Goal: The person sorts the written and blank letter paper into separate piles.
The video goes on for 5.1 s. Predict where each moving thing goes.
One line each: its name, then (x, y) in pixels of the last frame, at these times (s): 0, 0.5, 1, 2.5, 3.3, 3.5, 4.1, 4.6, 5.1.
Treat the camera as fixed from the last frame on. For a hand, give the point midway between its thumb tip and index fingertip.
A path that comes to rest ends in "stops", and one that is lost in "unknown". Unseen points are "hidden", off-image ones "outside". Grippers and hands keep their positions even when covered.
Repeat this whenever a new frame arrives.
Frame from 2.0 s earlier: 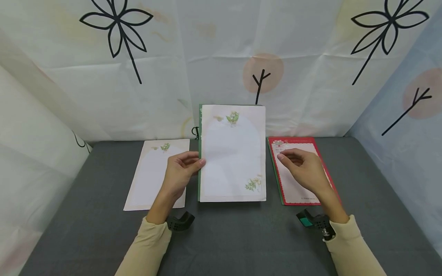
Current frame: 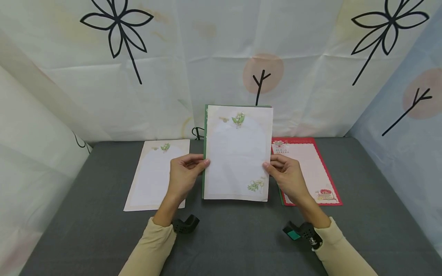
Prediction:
pale floral letter paper: (238, 153) (234, 154) (235, 153) (174, 145) (154, 163) (153, 165) (155, 169) (158, 171) (158, 172)
left hand: (207, 161) (204, 160) (206, 162) (145, 153) (125, 164) (125, 166) (126, 171) (128, 174) (131, 175)
right hand: (262, 163) (259, 165) (261, 163) (273, 156) stops

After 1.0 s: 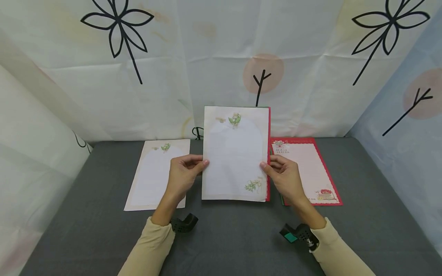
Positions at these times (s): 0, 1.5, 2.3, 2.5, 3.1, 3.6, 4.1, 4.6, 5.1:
pale floral letter paper: (235, 153) (174, 145) (154, 162) (153, 165) (155, 169) (158, 171) stops
left hand: (206, 162) (145, 153) (125, 163) (125, 166) (126, 171) (128, 173) (131, 175) (130, 168) (140, 158)
right hand: (261, 163) (273, 156) stops

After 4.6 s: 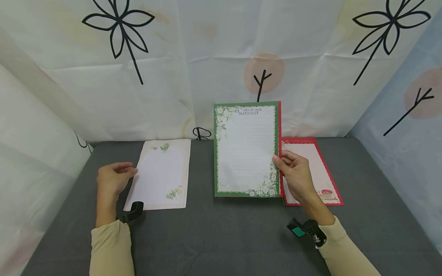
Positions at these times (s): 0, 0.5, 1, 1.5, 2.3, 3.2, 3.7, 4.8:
green-bordered letter paper with two written lines: (247, 150) (246, 150) (246, 149) (243, 152) (234, 157) (233, 158) (233, 157) (236, 155)
left hand: (131, 168) (141, 158) (164, 154) (187, 155) (202, 163) (203, 163) stops
right hand: (274, 156) (274, 156) (274, 155) (271, 158) (260, 164) (260, 164) (263, 162) (264, 162)

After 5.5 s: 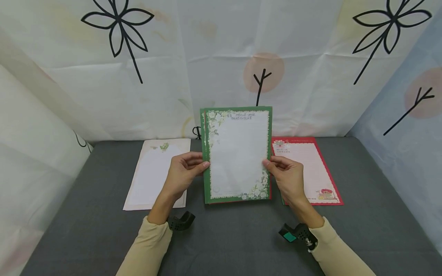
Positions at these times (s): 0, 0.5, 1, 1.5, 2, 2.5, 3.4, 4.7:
green-bordered letter paper with two written lines: (239, 153) (241, 154) (243, 154) (250, 152) (266, 147) (281, 144) (296, 152) (304, 162)
blank red-bordered letter paper: hidden (207, 157) (208, 157) (211, 156) (219, 153) (225, 151) stops
left hand: (205, 162) (204, 161) (205, 161) (202, 159) (199, 157) (197, 156) stops
right hand: (265, 162) (266, 160) (267, 160) (275, 157) (289, 153) (303, 151) (318, 155) (329, 160)

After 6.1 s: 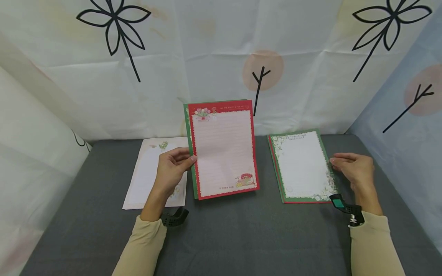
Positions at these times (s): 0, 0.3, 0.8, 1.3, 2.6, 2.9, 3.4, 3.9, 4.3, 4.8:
blank red-bordered letter paper: (223, 149) (223, 149) (223, 149) (225, 150) (238, 157) (240, 156) (238, 155) stops
left hand: (194, 154) (193, 155) (193, 155) (194, 155) (206, 161) (208, 161) (208, 162) (206, 161) stops
right hand: (335, 157) (332, 155) (321, 152) (297, 154) (260, 165) (262, 164) (262, 165) (263, 162) stops

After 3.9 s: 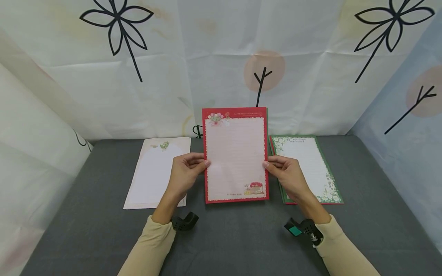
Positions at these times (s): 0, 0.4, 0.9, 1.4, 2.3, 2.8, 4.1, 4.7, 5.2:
blank red-bordered letter paper: (235, 155) (237, 155) (237, 154) (236, 154) (216, 149) (191, 144) (163, 166) (161, 169) (160, 170)
green-bordered letter paper with one written line: hidden hidden hidden hidden (260, 151) (247, 149) stops
left hand: (208, 161) (207, 160) (206, 160) (207, 160) (187, 155) (164, 151) (136, 164) (134, 167) (134, 168)
right hand: (264, 163) (266, 162) (265, 162) (265, 162) (269, 161) (272, 159) (273, 159) stops

